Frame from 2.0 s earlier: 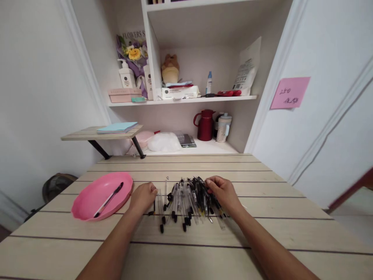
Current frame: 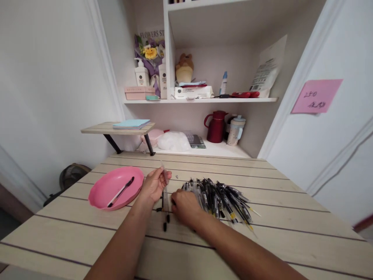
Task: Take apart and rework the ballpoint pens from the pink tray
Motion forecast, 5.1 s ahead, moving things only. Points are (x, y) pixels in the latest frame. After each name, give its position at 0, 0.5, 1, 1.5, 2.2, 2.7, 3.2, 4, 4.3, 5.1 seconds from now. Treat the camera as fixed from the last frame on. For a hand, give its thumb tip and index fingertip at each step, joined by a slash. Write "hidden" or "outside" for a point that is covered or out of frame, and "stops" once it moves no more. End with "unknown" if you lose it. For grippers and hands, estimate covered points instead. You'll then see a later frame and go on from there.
clear pen barrel: (164, 177) (171, 175) (169, 171) (170, 171) (174, 172) (172, 172) (164, 169) (147, 170) (147, 170) (166, 179)
left hand: (165, 168)/(165, 171) (167, 168)/(165, 170) (169, 168)/(166, 169) (172, 170)/(166, 171) (173, 170)/(170, 171) (173, 171)/(171, 169) (162, 166)/(163, 162) (145, 162)/(149, 158) (146, 163)/(149, 158) (169, 176)/(176, 175)
right hand: (176, 204)/(174, 204) (182, 187)/(180, 179) (186, 185)/(183, 174) (188, 185)/(185, 176) (189, 184)/(191, 186) (189, 181)/(188, 192) (181, 182)/(178, 193) (173, 189)/(171, 188) (162, 187)/(164, 183) (196, 153)/(196, 154)

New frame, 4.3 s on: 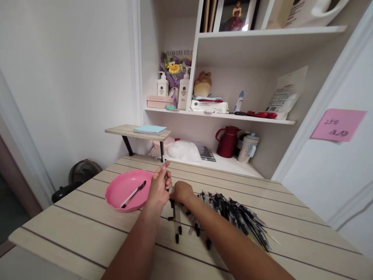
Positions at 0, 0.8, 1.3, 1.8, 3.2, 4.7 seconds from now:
clear pen barrel: (166, 175) (184, 187) (189, 189) (190, 189) (174, 176) (182, 179)
black ink refill: hidden (206, 177) (212, 171) (213, 171) (177, 167) (185, 171)
left hand: (166, 168)/(168, 164) (188, 184)/(193, 184) (194, 188)/(199, 186) (194, 188)/(198, 185) (177, 173)/(181, 165) (184, 178)/(188, 170)
right hand: (175, 195)/(176, 192) (214, 165)/(214, 166) (227, 163)/(226, 162) (228, 163)/(226, 163) (196, 186)/(196, 187) (219, 187)/(219, 189)

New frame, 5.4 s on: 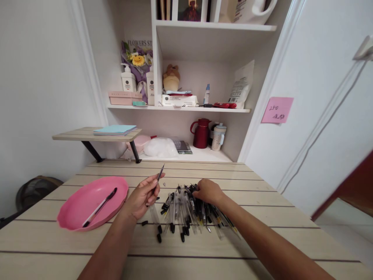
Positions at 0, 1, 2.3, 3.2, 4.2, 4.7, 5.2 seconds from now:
clear pen barrel: (156, 185) (178, 198) (179, 194) (176, 196) (160, 187) (147, 184) (148, 185)
black ink refill: (160, 176) (182, 190) (183, 188) hidden hidden hidden hidden
black pen grip sleeve: hidden (202, 185) (188, 178) (182, 183) (163, 174) (148, 168) (150, 171)
small silver pen tip: (164, 184) (164, 184) (164, 184) (164, 184) (164, 184) (164, 184) (172, 178)
left hand: (158, 182)/(163, 174) (183, 198)/(185, 201) (180, 192)/(186, 198) (179, 192)/(180, 196) (162, 180)/(167, 179) (147, 174)/(153, 173) (150, 176)/(155, 174)
right hand: (196, 194)/(199, 193) (201, 180)/(204, 182) (191, 174)/(191, 173) (182, 181)/(181, 184) (193, 191)/(194, 195) (186, 194)/(185, 197) (164, 184)/(161, 182)

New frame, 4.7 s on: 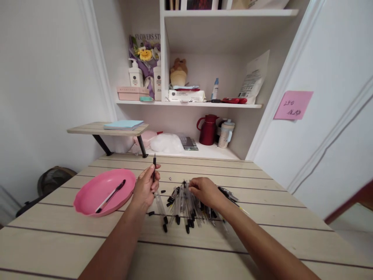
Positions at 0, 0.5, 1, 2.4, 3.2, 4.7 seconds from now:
clear pen barrel: (154, 177) (155, 178) (172, 183) (182, 189) stops
black pen grip sleeve: (154, 162) (157, 164) (179, 174) (188, 182) stops
small silver pen tip: (170, 177) (178, 172) (189, 165) (195, 177) stops
left hand: (154, 167)/(159, 166) (156, 169)/(161, 168) (176, 178)/(179, 184) (187, 186)/(187, 197) (188, 186)/(185, 200) (187, 187)/(191, 190)
right hand: (191, 188)/(190, 191) (169, 178)/(167, 176) (190, 168)/(188, 163) (195, 180)/(193, 177) (195, 181)/(193, 178) (200, 178)/(198, 178)

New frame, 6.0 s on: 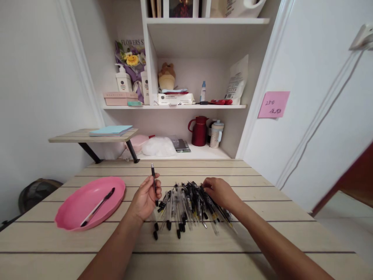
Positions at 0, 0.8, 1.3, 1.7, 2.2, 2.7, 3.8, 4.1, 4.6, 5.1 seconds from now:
clear pen barrel: (155, 188) (149, 189) (153, 190) (157, 193) (157, 192) (159, 194) (172, 198) (173, 195) (129, 177) (111, 195)
small black end cap: (157, 203) (149, 204) (152, 206) (154, 208) (155, 209) (156, 211) hidden hidden hidden hidden
black pen grip sleeve: (153, 173) (148, 173) (154, 175) (159, 177) (162, 178) (163, 179) (178, 190) hidden hidden hidden
small silver pen tip: (152, 166) (148, 167) (154, 169) (160, 170) (163, 171) (164, 173) (181, 186) hidden hidden hidden
black and clear pen cap: hidden hidden hidden hidden hidden hidden (186, 179) (185, 180) (143, 169) (124, 183)
left hand: (155, 179)/(157, 176) (149, 180)/(151, 176) (155, 182)/(159, 178) (160, 183)/(164, 181) (162, 184)/(166, 182) (165, 186)/(168, 184) (179, 194)/(180, 199) (180, 193)/(180, 199) (133, 183)/(134, 180) unknown
right hand: (207, 190)/(204, 191) (177, 187)/(175, 187) (191, 177)/(189, 179) (209, 189)/(211, 192) (220, 188)/(219, 188) (221, 191)/(219, 191) (183, 179)/(182, 184) (181, 180)/(180, 183) (194, 169)/(190, 169) (195, 168)/(191, 172)

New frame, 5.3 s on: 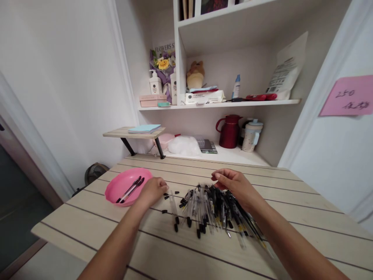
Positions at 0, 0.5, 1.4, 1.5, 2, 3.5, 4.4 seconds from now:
clear pen barrel with black end: (173, 215) (173, 215) (173, 215) (171, 214) (171, 199) (190, 213) (192, 211)
left hand: (166, 187)/(165, 190) (168, 195)/(163, 201) (170, 203)/(168, 206) (171, 203)/(168, 206) (172, 191)/(168, 195) (193, 212)/(191, 209) (196, 211)/(193, 207)
right hand: (216, 174)/(213, 176) (213, 176)/(211, 179) (231, 182)/(233, 186) (242, 191)/(244, 194) (270, 226)/(270, 229) (207, 182)/(208, 184) (207, 187)/(208, 188)

